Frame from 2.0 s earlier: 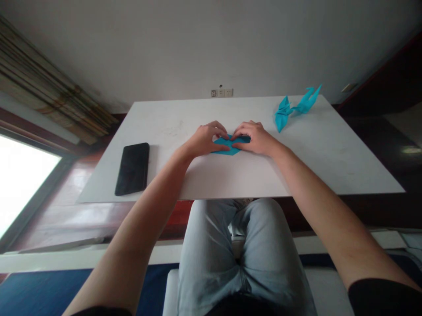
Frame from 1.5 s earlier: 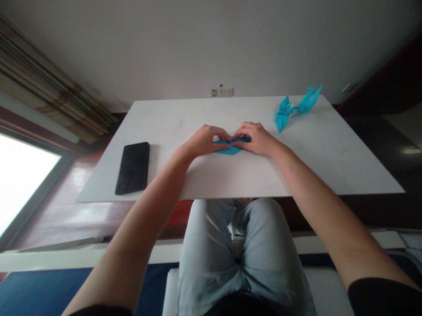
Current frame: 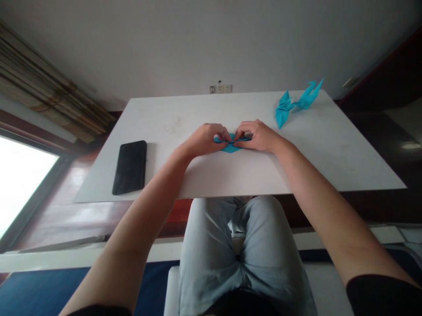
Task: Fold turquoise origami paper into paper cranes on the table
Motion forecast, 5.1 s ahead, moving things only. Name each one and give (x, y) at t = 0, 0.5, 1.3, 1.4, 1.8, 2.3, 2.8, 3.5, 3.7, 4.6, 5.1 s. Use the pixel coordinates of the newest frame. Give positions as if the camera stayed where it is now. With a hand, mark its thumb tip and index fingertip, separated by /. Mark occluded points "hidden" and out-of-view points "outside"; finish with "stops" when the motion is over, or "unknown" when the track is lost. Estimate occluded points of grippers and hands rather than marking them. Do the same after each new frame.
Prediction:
left hand: (225, 144)/(228, 142) (228, 147)/(221, 136) (225, 147)/(220, 140) (224, 147)/(222, 139) (224, 143)/(222, 140) (219, 141)/(224, 139) (228, 153)/(229, 147) (227, 145)/(227, 137) (227, 144)/(225, 134) (227, 139)/(229, 137) (226, 139)/(229, 137)
right hand: (231, 146)/(236, 144) (231, 145)/(233, 135) (231, 147)/(233, 139) (231, 146)/(234, 140) (233, 141)/(238, 139) (236, 141)/(235, 141) (235, 152)/(234, 143) (232, 145)/(232, 141) (231, 145)/(231, 146) (231, 145)/(231, 137) (231, 144)/(233, 141)

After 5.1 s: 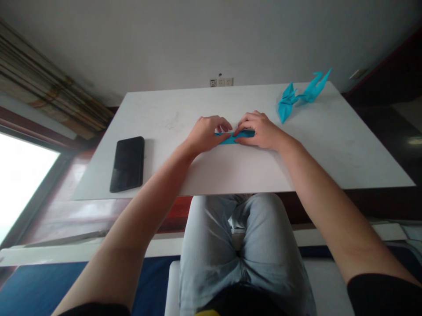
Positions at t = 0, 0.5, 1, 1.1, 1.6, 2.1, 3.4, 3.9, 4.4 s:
turquoise origami paper crane: (233, 137) (233, 137) (234, 136) (233, 136) (234, 138) (234, 136) (234, 118) (234, 104) (235, 101)
left hand: (227, 135)/(230, 133) (226, 136)/(226, 133) (227, 135)/(226, 133) (229, 136)/(226, 133) (224, 140)/(230, 136) (231, 141)/(229, 137) (234, 122)/(222, 120) (234, 105)/(221, 101) (233, 101)/(228, 93)
right hand: (232, 140)/(233, 137) (232, 140)/(232, 135) (232, 141)/(234, 132) (232, 141)/(235, 133) (233, 142)/(237, 137) (233, 140)/(236, 137) (233, 122)/(250, 97) (236, 100)/(241, 103) (238, 92)/(238, 95)

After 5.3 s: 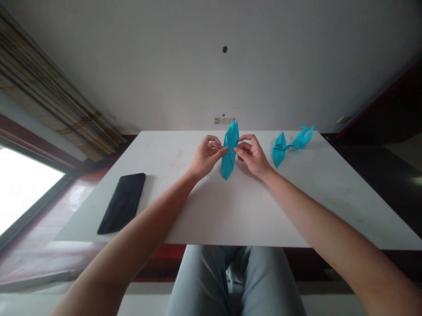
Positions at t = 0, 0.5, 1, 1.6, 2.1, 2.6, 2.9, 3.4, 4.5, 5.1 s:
turquoise origami paper crane: (230, 151) (229, 146) (229, 149) (230, 145) (234, 142) (237, 144) (241, 146) (236, 142) (233, 158) (234, 140)
left hand: (229, 149)/(219, 147) (230, 151)/(228, 145) (229, 145)/(223, 143) (224, 141)/(216, 143) (227, 145)/(220, 142) (231, 148)/(226, 147) (235, 153)/(229, 150) (233, 151)/(226, 144) (227, 153)/(227, 149) (230, 152)/(224, 143)
right hand: (232, 149)/(238, 143) (231, 151)/(230, 145) (229, 151)/(231, 157) (232, 147)/(237, 153) (231, 151)/(233, 146) (232, 149)/(237, 144) (231, 148)/(237, 146) (230, 154)/(238, 142) (232, 155)/(235, 157) (233, 150)/(240, 138)

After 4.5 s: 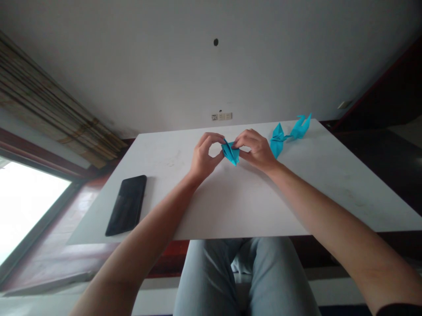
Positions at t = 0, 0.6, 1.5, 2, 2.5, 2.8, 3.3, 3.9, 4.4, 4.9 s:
turquoise origami paper crane: (231, 153) (231, 135) (227, 136) (226, 140) (225, 138) (227, 139) (229, 140) (229, 140) (230, 153) (232, 148)
left hand: (225, 149)/(224, 145) (227, 147)/(221, 138) (223, 138)/(226, 143) (227, 143)/(223, 143) (223, 138)/(226, 144) (228, 141)/(226, 145) (227, 142)/(223, 137) (229, 144)/(218, 136) (221, 138)/(217, 129) (218, 133)/(213, 139)
right hand: (230, 150)/(233, 152) (230, 145)/(237, 133) (234, 143)/(231, 144) (232, 146)/(235, 138) (230, 142)/(227, 140) (230, 143)/(232, 130) (232, 140)/(232, 138) (229, 145)/(234, 131) (229, 151)/(231, 138) (232, 145)/(234, 133)

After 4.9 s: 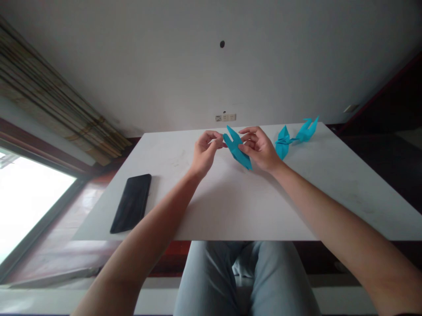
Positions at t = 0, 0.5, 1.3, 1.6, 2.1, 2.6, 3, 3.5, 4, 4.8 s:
turquoise origami paper crane: (237, 149) (236, 155) (258, 146) (314, 156) (313, 161) stops
black smartphone: (132, 203) (132, 203) (132, 203) (132, 203) (132, 203) (135, 199) (144, 203) (171, 196) (171, 198) (167, 198)
left hand: (223, 134)/(218, 139) (229, 139)/(221, 135) (224, 145)/(223, 145) (227, 153)/(228, 151) (194, 176)/(186, 161) (154, 190)/(127, 178) (160, 194)/(141, 186) (145, 181)/(142, 178) (139, 183)/(140, 183) (140, 183)/(140, 184)
right hand: (237, 147)/(240, 134) (233, 149)/(234, 144) (268, 135)/(269, 139) (327, 147)/(327, 150) (353, 178)/(357, 165) outside (251, 228)/(248, 215) (178, 211)/(185, 187) (181, 213)/(180, 185) (180, 204)/(177, 182)

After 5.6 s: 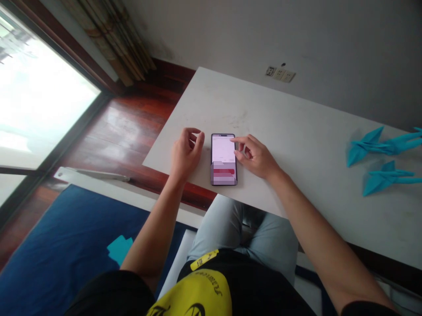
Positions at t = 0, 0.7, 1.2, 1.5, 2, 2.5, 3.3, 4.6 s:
turquoise origami paper crane: (382, 179) (382, 179) (382, 179) (382, 179) (382, 179) (382, 179) hidden (319, 121)
black smartphone: (224, 160) (224, 160) (224, 160) (224, 160) (224, 160) (220, 153) (201, 146) (201, 146)
left hand: (202, 135)/(200, 136) (202, 137)/(201, 136) (202, 137)/(200, 136) (202, 136)/(200, 136) (213, 143)/(201, 133) (226, 163)/(204, 139) (268, 147)/(266, 125) (321, 124)/(298, 126)
right hand: (236, 152)/(229, 143) (236, 149)/(228, 142) (233, 158)/(232, 136) (233, 158)/(234, 136) (287, 190)/(289, 179) (362, 245)/(367, 237) unknown

